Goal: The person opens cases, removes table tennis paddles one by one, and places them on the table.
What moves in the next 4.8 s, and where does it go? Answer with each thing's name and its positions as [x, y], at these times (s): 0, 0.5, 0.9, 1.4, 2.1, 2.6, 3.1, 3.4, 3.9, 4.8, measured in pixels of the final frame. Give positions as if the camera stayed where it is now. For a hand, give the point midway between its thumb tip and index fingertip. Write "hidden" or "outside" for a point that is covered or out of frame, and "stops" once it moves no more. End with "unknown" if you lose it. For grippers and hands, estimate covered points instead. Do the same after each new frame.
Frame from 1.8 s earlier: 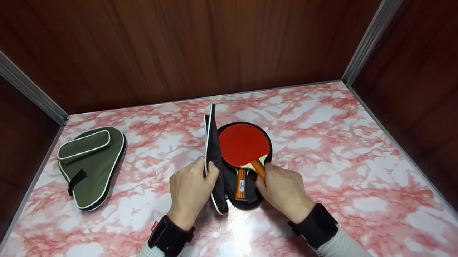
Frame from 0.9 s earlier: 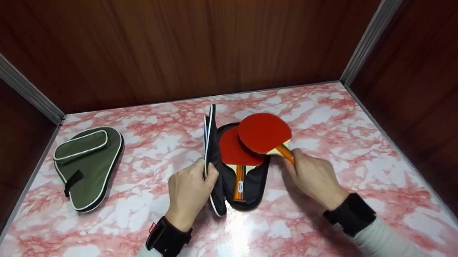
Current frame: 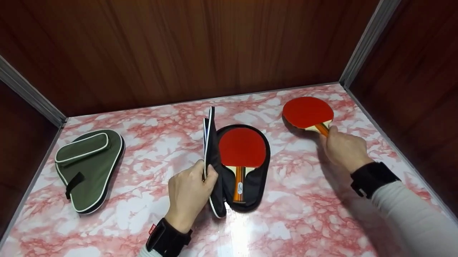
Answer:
red table tennis paddle: [310, 116] [319, 111] stops
right hand: [331, 133] [338, 122] [339, 121] [338, 127] [336, 134] [336, 135] [328, 133] [305, 140] [258, 168] [234, 181]

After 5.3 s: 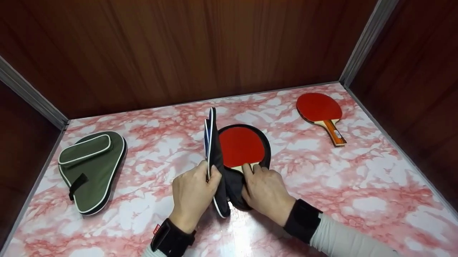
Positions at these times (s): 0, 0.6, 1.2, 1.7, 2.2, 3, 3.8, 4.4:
red table tennis paddle: [242, 151] [246, 149] [249, 147] [254, 148] [276, 130] [316, 108] [323, 106] [322, 107]
right hand: [251, 177] [263, 174] [273, 167] [281, 167] [302, 152] [334, 127] [341, 124] [340, 125]

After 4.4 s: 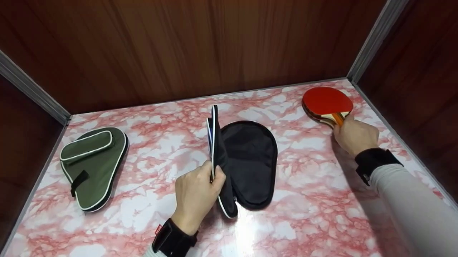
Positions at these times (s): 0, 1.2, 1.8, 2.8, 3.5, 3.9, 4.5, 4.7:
blue paddle case: [233, 161] [233, 161] [241, 158] [248, 153] [248, 157] stops
left hand: [216, 173] [220, 172] [236, 166] [265, 162] [272, 170] [273, 183] [270, 189] [265, 187]
right hand: [347, 124] [347, 126] [336, 125] [304, 143] [302, 144] [300, 145] [297, 148] [297, 148]

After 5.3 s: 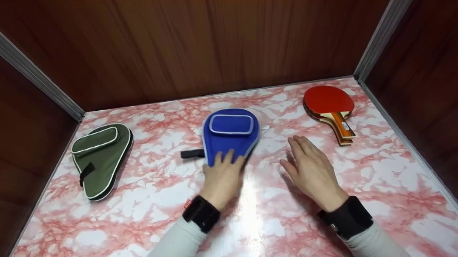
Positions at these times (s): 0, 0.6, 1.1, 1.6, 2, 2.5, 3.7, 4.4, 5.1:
blue paddle case: [229, 139] [188, 124] [169, 122] [163, 121] stops
left hand: [245, 162] [206, 140] [186, 135] [179, 134] [175, 134] [170, 131] [117, 152] [117, 154] [111, 154]

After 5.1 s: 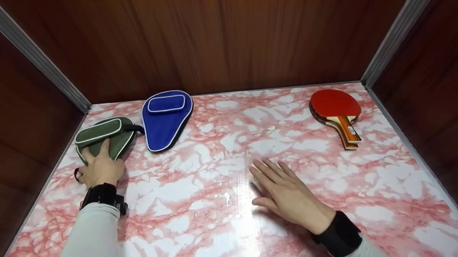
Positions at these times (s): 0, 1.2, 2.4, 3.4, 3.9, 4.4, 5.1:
green paddle case: [104, 146] [171, 125] [238, 154] [245, 166] stops
left hand: [116, 147] [179, 135] [236, 164] [234, 173] [251, 155] [272, 164] [266, 164]

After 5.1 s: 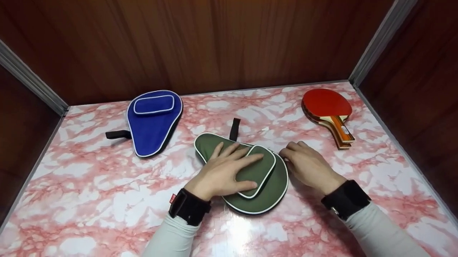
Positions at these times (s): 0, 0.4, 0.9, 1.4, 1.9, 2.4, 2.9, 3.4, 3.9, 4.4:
right hand: [286, 158] [289, 162] [294, 170] [294, 184] [294, 184] [298, 159] [297, 156] [298, 160] [299, 169] [297, 175]

